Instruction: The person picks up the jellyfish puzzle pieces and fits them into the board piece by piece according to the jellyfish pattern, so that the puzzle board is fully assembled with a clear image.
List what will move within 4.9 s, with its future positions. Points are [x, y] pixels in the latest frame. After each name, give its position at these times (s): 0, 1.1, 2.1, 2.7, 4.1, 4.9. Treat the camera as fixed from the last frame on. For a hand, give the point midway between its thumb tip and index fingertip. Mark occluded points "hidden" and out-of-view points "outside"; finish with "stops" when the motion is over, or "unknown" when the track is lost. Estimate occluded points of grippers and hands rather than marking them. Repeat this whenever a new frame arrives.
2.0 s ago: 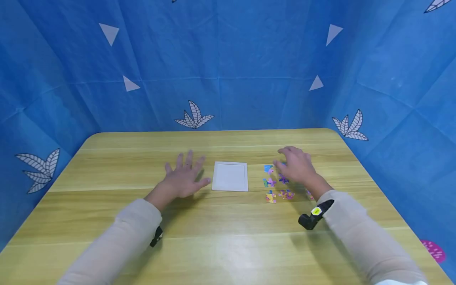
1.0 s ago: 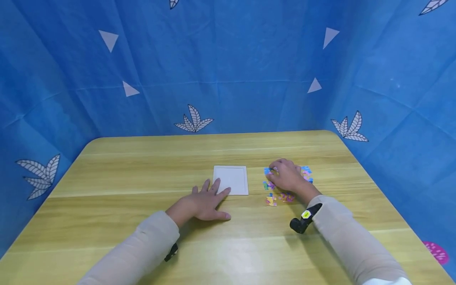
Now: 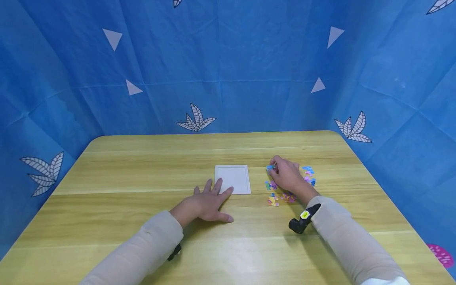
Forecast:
blue and pink corner puzzle piece: [271, 168] [234, 170] [222, 171] stops
right hand: [270, 167] [237, 166] [226, 169] [226, 169] [261, 159] [284, 167]

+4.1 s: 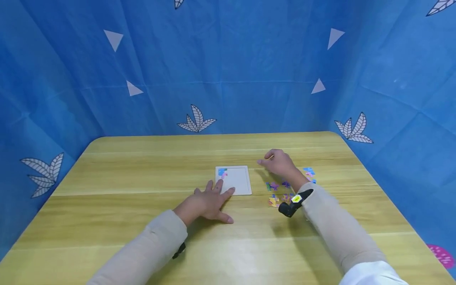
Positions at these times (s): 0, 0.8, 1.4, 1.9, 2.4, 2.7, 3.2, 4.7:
pink jellyfish face puzzle piece: hidden [284, 169] [284, 168] [284, 169] [283, 165] [277, 162] [256, 164] [230, 172]
right hand: [262, 160] [285, 167] [284, 168] [284, 168] [283, 164] [278, 160] [259, 162] [233, 168]

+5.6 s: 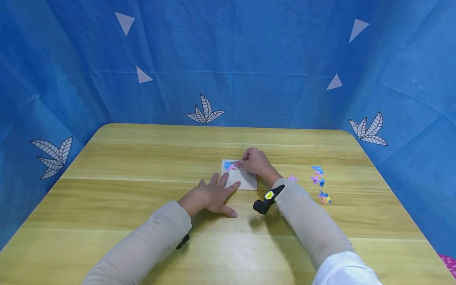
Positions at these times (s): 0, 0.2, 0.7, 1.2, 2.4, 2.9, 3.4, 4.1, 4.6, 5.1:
light blue corner puzzle piece: [318, 170] [318, 170] [318, 170] [318, 170] hidden hidden [316, 170] [315, 164] [290, 163] [261, 165]
right hand: [241, 162] [242, 162] [242, 162] [242, 162] [287, 155] [312, 160] [316, 171] [313, 161] [289, 161] [262, 162]

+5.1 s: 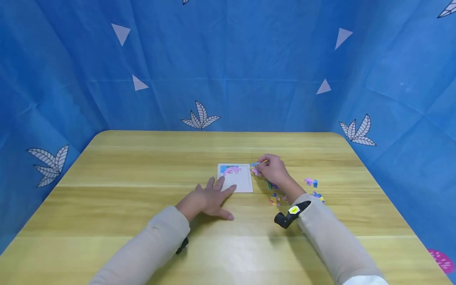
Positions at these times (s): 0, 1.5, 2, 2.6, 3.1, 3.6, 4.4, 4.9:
light blue corner puzzle piece: [256, 168] [242, 169] stops
green and pink puzzle piece: [273, 185] [273, 185] [273, 185] [273, 185] [273, 185] [273, 184] [273, 183] [269, 176]
right hand: [257, 164] [245, 166] [245, 165] [247, 165] [263, 168] [277, 181] [276, 183] [273, 175]

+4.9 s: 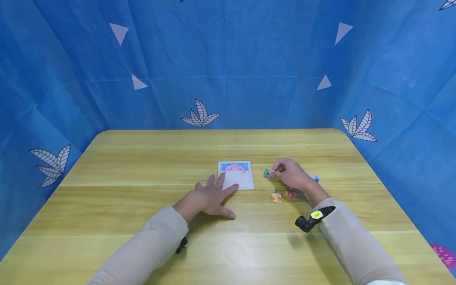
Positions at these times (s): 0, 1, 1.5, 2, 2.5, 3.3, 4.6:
green and pink puzzle piece: [269, 173] [236, 172] [229, 174] stops
right hand: [273, 173] [239, 170] [231, 170] [230, 171] [232, 171] [232, 172] [271, 167]

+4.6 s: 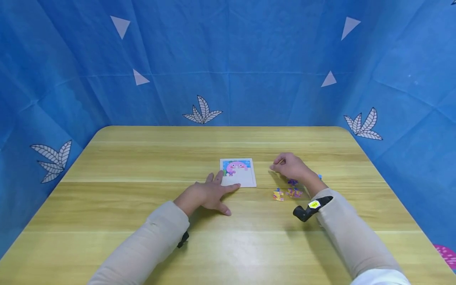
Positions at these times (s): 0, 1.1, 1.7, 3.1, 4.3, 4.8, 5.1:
pink and purple puzzle piece: [292, 181] [293, 178] [292, 178] [287, 177] [259, 172] [242, 171] [237, 171]
right hand: [273, 166] [290, 175] [290, 174] [286, 170] [261, 168] [244, 166] [240, 167]

